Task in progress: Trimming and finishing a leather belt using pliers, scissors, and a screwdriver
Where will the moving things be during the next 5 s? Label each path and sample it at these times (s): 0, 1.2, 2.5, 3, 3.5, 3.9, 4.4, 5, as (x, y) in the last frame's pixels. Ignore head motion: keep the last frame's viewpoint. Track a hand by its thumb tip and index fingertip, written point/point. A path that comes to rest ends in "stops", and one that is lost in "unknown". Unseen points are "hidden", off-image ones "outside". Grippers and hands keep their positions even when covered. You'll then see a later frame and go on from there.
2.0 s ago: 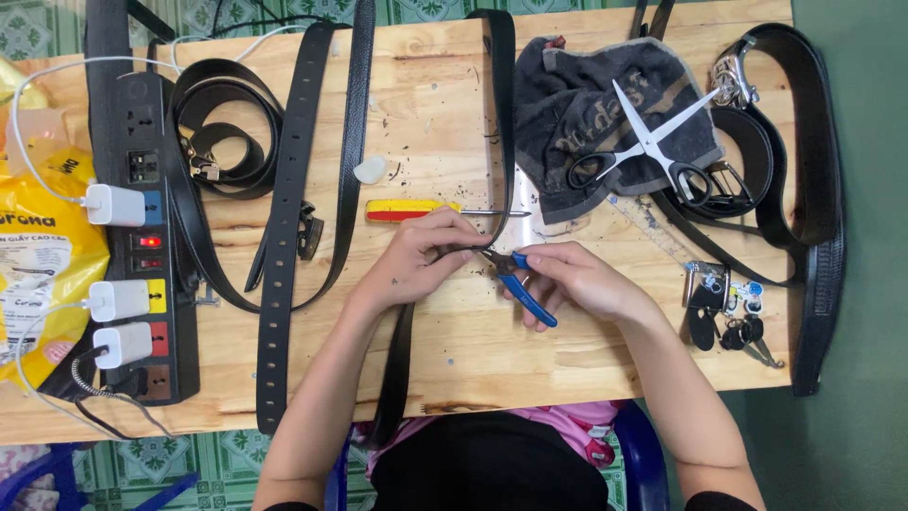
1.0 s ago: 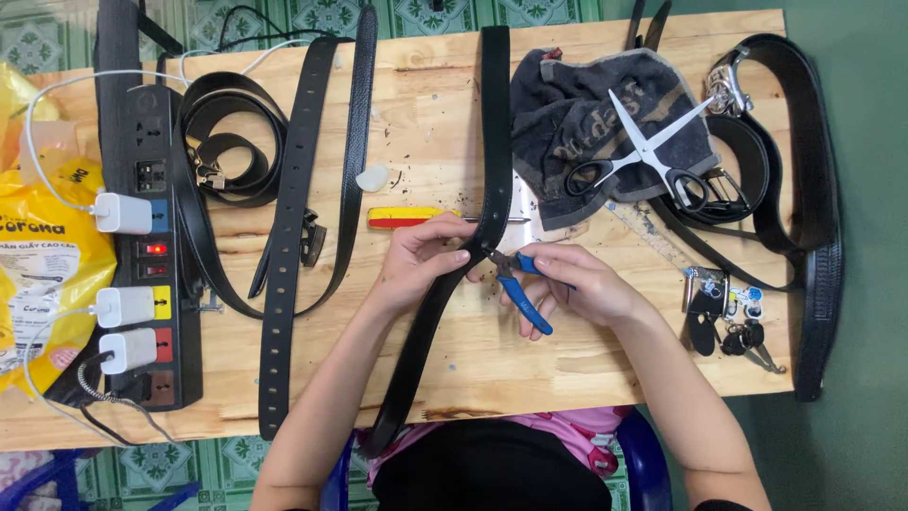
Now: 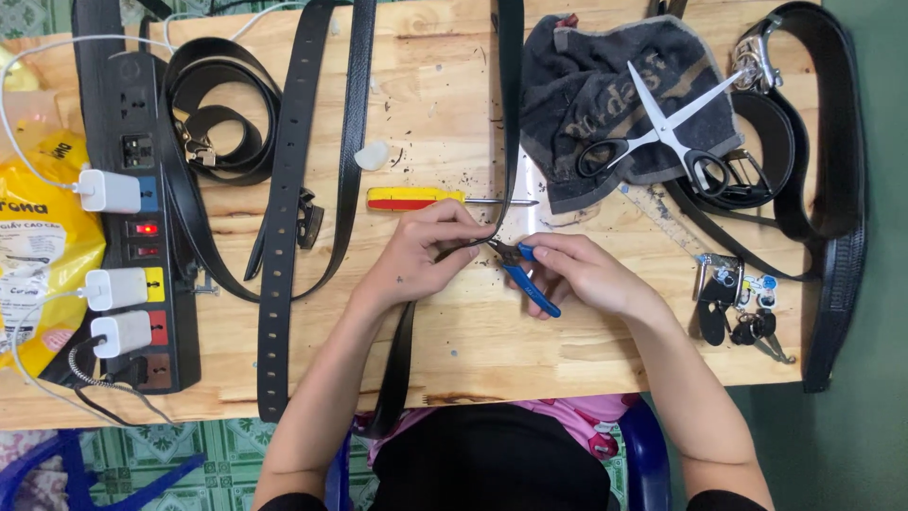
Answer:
black leather belt strap: (482, 240) (492, 242) (478, 234) (482, 231) (483, 237) (463, 221) (477, 225) (485, 225)
left hand: (477, 246)/(497, 230) (480, 252)/(494, 226) (476, 246)/(485, 210) (474, 244)/(484, 211) (479, 246)/(488, 217) (462, 222)/(465, 187) (467, 233)/(474, 198) (473, 233)/(483, 208)
right hand: (536, 248)/(507, 269) (553, 256)/(515, 270) (543, 249)/(498, 260) (546, 250)/(509, 259) (539, 259)/(503, 270) (538, 258)/(501, 266) (539, 245)/(503, 251) (539, 248)/(508, 261)

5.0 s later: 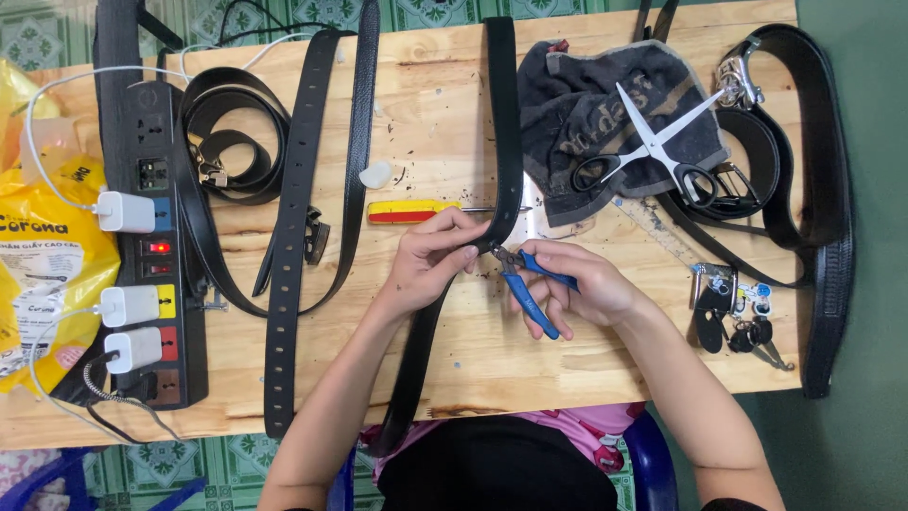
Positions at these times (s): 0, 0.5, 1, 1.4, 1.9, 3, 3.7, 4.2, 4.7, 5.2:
blue-handled cutting pliers: (522, 275) (525, 274) (524, 283) (513, 277) (516, 279) (522, 271) (522, 273) (528, 258) stops
left hand: (477, 247)/(486, 222) (486, 250)/(492, 215) (485, 259)/(492, 225) (475, 252)/(483, 219) (474, 248)/(482, 217) (479, 249)/(484, 217) (466, 241)/(471, 206) (475, 246)/(480, 209) stops
right hand: (540, 260)/(511, 273) (540, 255)/(508, 269) (543, 271)/(511, 283) (540, 263)/(505, 275) (538, 267)/(505, 279) (538, 260)/(509, 268) (547, 262)/(511, 266) (550, 247)/(508, 240) (526, 266)/(510, 227) (521, 263)/(512, 228)

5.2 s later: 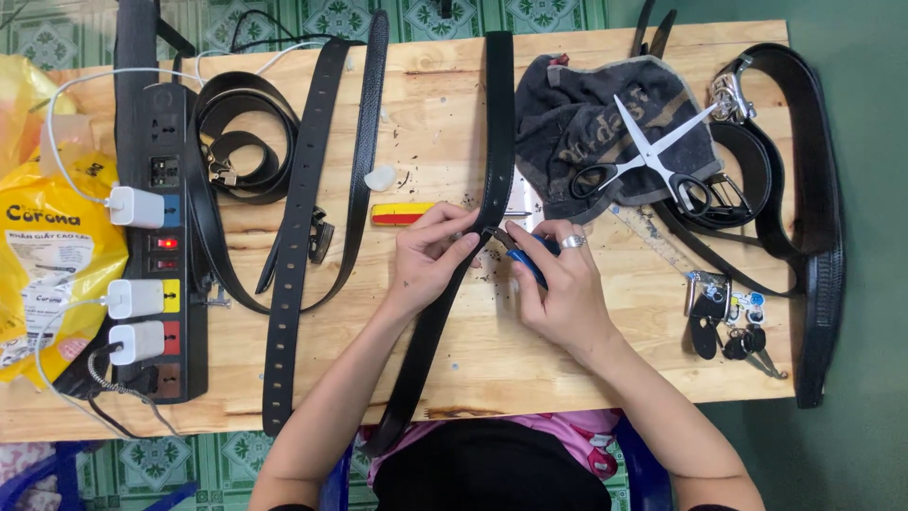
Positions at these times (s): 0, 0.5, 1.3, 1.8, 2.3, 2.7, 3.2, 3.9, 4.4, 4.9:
blue-handled cutting pliers: (522, 251) (522, 259) (535, 265) (525, 255) (524, 257) (524, 258) (532, 262) (563, 235) (533, 258) (514, 272)
left hand: (480, 238)/(480, 207) (480, 242)/(487, 220) (467, 243)/(473, 220) (479, 246)/(484, 221) (487, 248)/(486, 218) (480, 248)/(481, 222) (479, 246)/(481, 219) (479, 234)/(485, 222) (475, 245)/(484, 220) (481, 246)/(481, 237)
right hand: (518, 260)/(510, 227) (521, 263)/(507, 238) (538, 270)/(511, 248) (519, 273)/(509, 234) (511, 266)/(511, 237) (511, 266)/(508, 235) (518, 268)/(512, 230) (546, 222)/(554, 192) (526, 254)/(518, 224) (533, 263)/(498, 264)

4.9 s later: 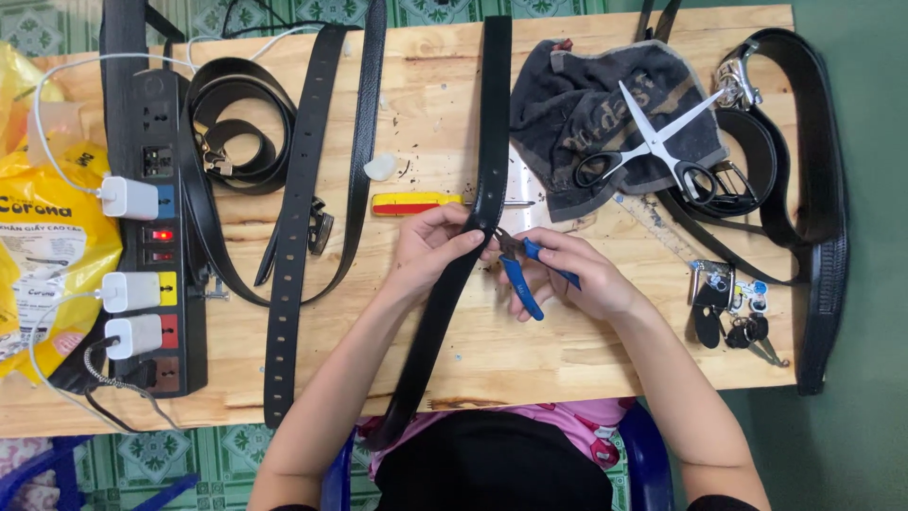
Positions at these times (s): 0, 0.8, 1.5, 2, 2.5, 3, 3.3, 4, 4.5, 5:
blue-handled cutting pliers: (521, 263) (517, 271) (521, 265) (520, 266) (524, 266) (519, 291) (524, 261) (517, 264) (523, 264) (513, 282)
left hand: (487, 236)/(486, 227) (487, 240)/(487, 222) (486, 239)/(492, 222) (490, 241)/(493, 222) (486, 241)/(491, 223) (473, 216)/(479, 205) (476, 223)/(483, 211) (483, 238)/(487, 222) (487, 238)/(487, 220) (474, 223)/(480, 211)
right hand: (541, 253)/(505, 254) (536, 255)/(499, 262) (540, 252)/(498, 256) (541, 249)/(497, 254) (538, 250)/(502, 255) (536, 273)/(496, 282) (547, 250)/(505, 250) (540, 252)/(496, 254) (541, 248)/(506, 248) (531, 266)/(491, 268)

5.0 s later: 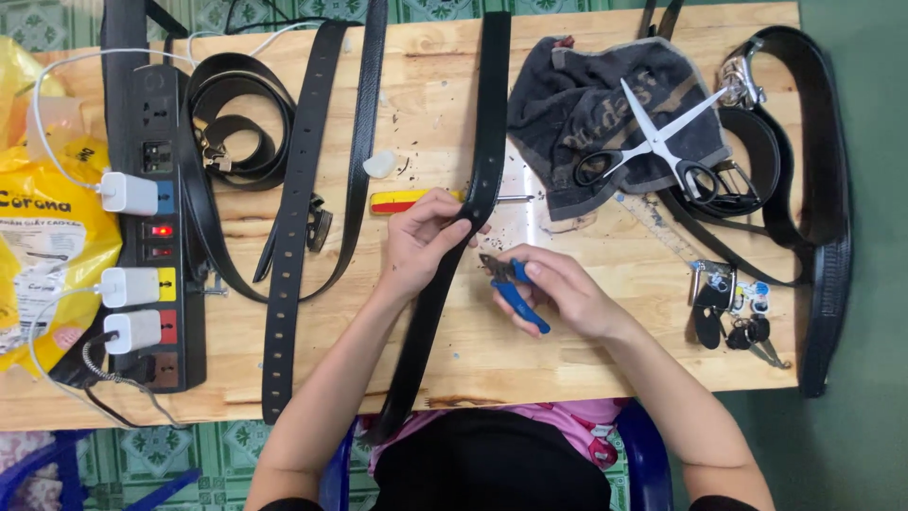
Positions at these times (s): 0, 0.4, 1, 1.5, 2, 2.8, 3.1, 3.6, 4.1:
black leather belt strap: (471, 219) (469, 219) (476, 223) (482, 222) (474, 221) (490, 226) (485, 226) stops
blue-handled cutting pliers: (511, 281) (517, 267) (509, 260) (515, 257) (564, 270) (568, 232) (539, 236) (512, 238) hidden
left hand: (472, 221)/(478, 209) (467, 223)/(473, 212) (481, 232)/(480, 222) (478, 230)/(477, 221) (473, 229)/(478, 221) (487, 227)/(494, 221) (474, 222)/(490, 219) (479, 227)/(491, 224) (482, 228)/(491, 228)
right hand: (529, 265)/(488, 267) (536, 251)/(500, 250) (529, 250)/(491, 253) (532, 248)/(493, 246) (544, 261)/(528, 233) (556, 240)/(549, 199) (522, 242)/(526, 197) (509, 239)/(513, 201) (506, 227)/(507, 209)

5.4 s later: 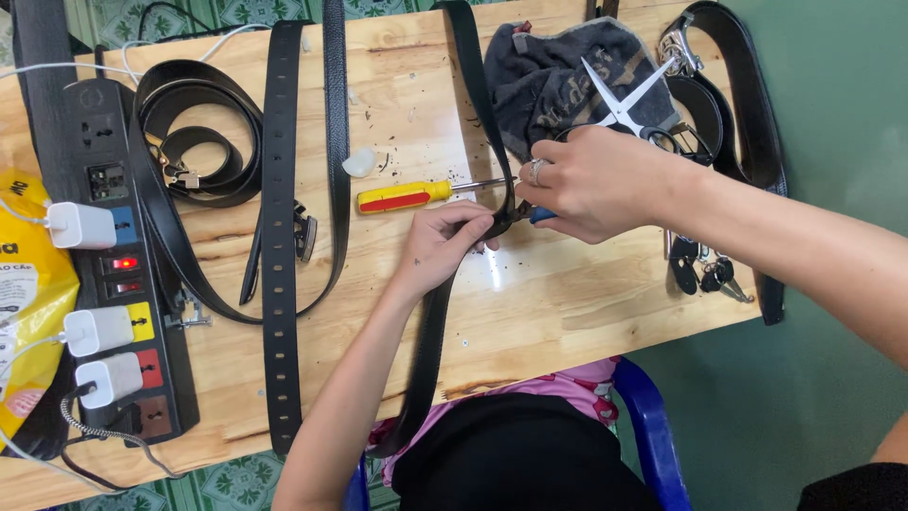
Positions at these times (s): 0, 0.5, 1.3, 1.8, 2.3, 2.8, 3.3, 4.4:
black leather belt strap: (497, 223) (490, 216) (496, 219) (486, 217) (471, 206) (474, 203) (486, 212) (470, 205)
blue-handled cutting pliers: (538, 214) (540, 213) (522, 220) (532, 208) (529, 199) (515, 203) (517, 213) (523, 204)
left hand: (490, 218)/(501, 220) (481, 214)/(493, 214) (489, 215)/(498, 219) (480, 210)/(492, 215) (463, 198)/(476, 200) (470, 199)/(480, 200) (479, 210)/(490, 208) (465, 198)/(479, 197)
right hand: (533, 220)/(548, 192) (531, 218)/(530, 186) (528, 219)/(532, 194) (526, 220)/(528, 193) (519, 213)/(513, 170) (511, 209)/(508, 169) (517, 219)/(510, 180) (510, 216)/(510, 182)

